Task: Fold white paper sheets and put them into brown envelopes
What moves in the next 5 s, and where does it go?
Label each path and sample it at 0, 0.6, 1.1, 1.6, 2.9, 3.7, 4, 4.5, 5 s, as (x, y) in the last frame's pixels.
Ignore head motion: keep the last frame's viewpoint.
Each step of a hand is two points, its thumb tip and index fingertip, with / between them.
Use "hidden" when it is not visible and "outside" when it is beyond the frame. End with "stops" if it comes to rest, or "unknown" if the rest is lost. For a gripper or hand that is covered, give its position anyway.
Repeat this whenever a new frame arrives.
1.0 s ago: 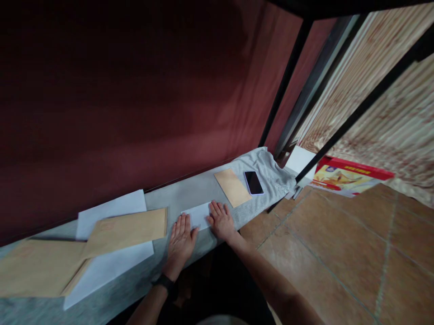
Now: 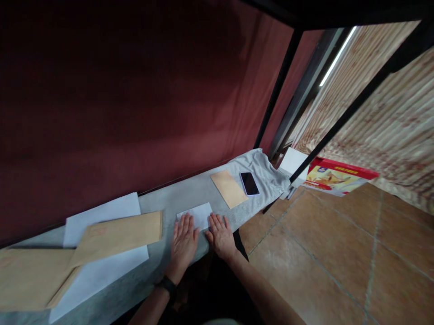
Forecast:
brown envelope: (119, 236) (119, 236) (119, 236) (119, 236) (119, 236) (119, 236) (127, 235) (183, 238) (200, 245)
left hand: (199, 230)/(196, 217) (207, 218)/(207, 206) unknown
right hand: (207, 233)/(208, 218) (208, 232)/(208, 218) (207, 232)/(209, 218) (207, 232)/(209, 218) (211, 229)/(210, 217) (209, 229)/(209, 216) (188, 229)/(189, 218) (207, 236)/(201, 235) (225, 250)/(220, 250)

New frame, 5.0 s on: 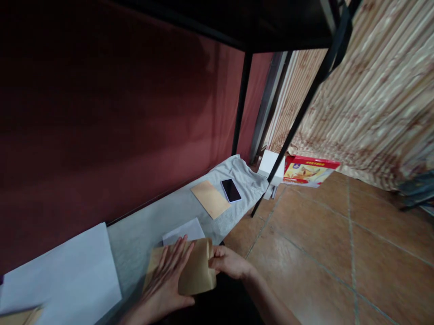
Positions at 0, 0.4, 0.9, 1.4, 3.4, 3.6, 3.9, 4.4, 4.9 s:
brown envelope: (180, 268) (190, 260) (183, 269) (189, 263) (190, 282) (164, 279) (154, 274) stops
left hand: (185, 292)/(192, 244) (190, 276)/(203, 244) (187, 283)/(200, 250) (187, 281)/(197, 248) (172, 297)/(193, 274) (157, 295)/(165, 263) (150, 292)/(146, 260) (153, 292)/(142, 260) (154, 291)/(143, 259)
right hand: (206, 267)/(202, 269) (215, 260)/(214, 265) (214, 253)/(216, 258) (223, 246)/(222, 244) unknown

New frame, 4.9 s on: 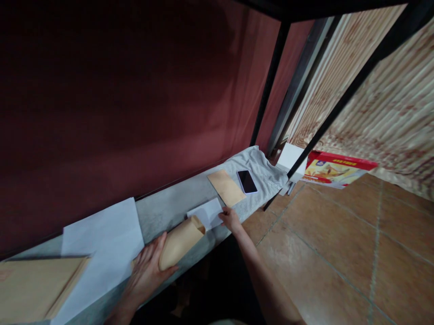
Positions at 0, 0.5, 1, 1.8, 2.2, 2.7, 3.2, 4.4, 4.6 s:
folded white paper: (205, 216) (220, 217) (221, 221) (220, 229) (220, 226) (221, 232) (221, 231) hidden hidden
brown envelope: (172, 247) (176, 244) (178, 244) (190, 241) (193, 242) (193, 242) (194, 240) (187, 215) (188, 209)
left hand: (172, 261)/(164, 233) (176, 260)/(168, 230) (181, 261)/(173, 229) (188, 258)/(185, 226) (191, 258)/(189, 226) (192, 259)/(189, 226) (190, 256)/(190, 225) (194, 234)/(190, 232) (185, 225)/(183, 223)
right hand: (219, 216)/(219, 216) (236, 216)/(234, 218) (234, 220)/(235, 226) (223, 230)/(225, 239) (218, 235)/(219, 242) (218, 234)/(219, 235) (216, 235)/(219, 236) (210, 228)/(209, 230) (210, 222)/(210, 224)

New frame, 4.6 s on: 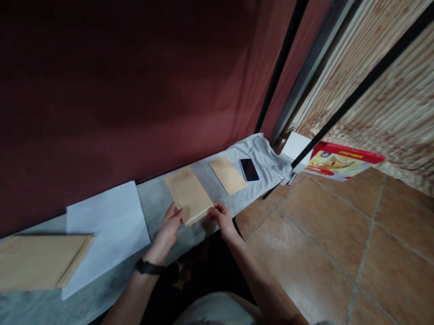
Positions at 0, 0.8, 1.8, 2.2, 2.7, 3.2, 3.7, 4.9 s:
left hand: (186, 210)/(183, 208) (193, 194)/(193, 184) (198, 224)/(201, 209) (192, 224)/(198, 215) (191, 225)/(198, 216) (190, 226)/(198, 216) (190, 225)/(197, 216) (187, 224)/(194, 215)
right hand: (211, 208)/(211, 210) (203, 212)/(198, 209) (204, 213)/(199, 210) (207, 212)/(200, 209) (190, 198)/(186, 189) (180, 208)/(173, 200) (183, 195)/(179, 187) (197, 233)/(193, 220)

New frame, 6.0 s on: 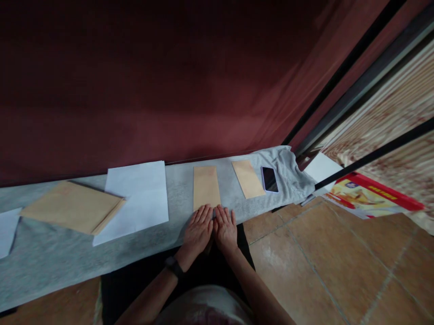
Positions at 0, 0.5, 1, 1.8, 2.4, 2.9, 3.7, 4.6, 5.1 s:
left hand: (210, 224)/(213, 209) (200, 213)/(199, 203) (204, 205)/(205, 194) (195, 213)/(195, 202) (212, 184)/(212, 174) (215, 200)/(217, 188) (215, 232)/(217, 217) (214, 234)/(218, 216) (207, 220)/(211, 205)
right hand: (216, 222)/(214, 210) (210, 221)/(208, 209) (212, 211)/(212, 200) (213, 215)/(209, 214) (214, 222)/(211, 209) (215, 223)/(212, 213) (207, 207)/(201, 198) (211, 212)/(206, 201) (215, 228)/(210, 213)

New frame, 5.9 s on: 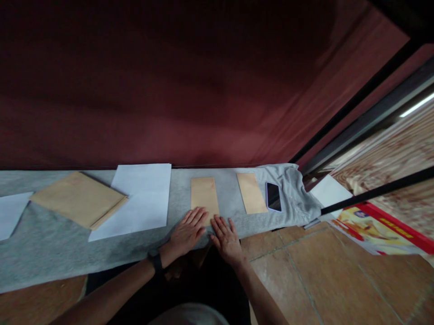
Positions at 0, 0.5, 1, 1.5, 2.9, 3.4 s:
left hand: (204, 230)/(207, 214) (202, 249)/(204, 226) (199, 252)/(201, 226) (201, 254)/(202, 227) (216, 195)/(216, 185) (200, 220)/(198, 203)
right hand: (213, 237)/(211, 221) (208, 238)/(209, 222) (204, 235)/(205, 220) (209, 233)/(212, 217) (207, 228)/(209, 215) (206, 229)/(210, 215)

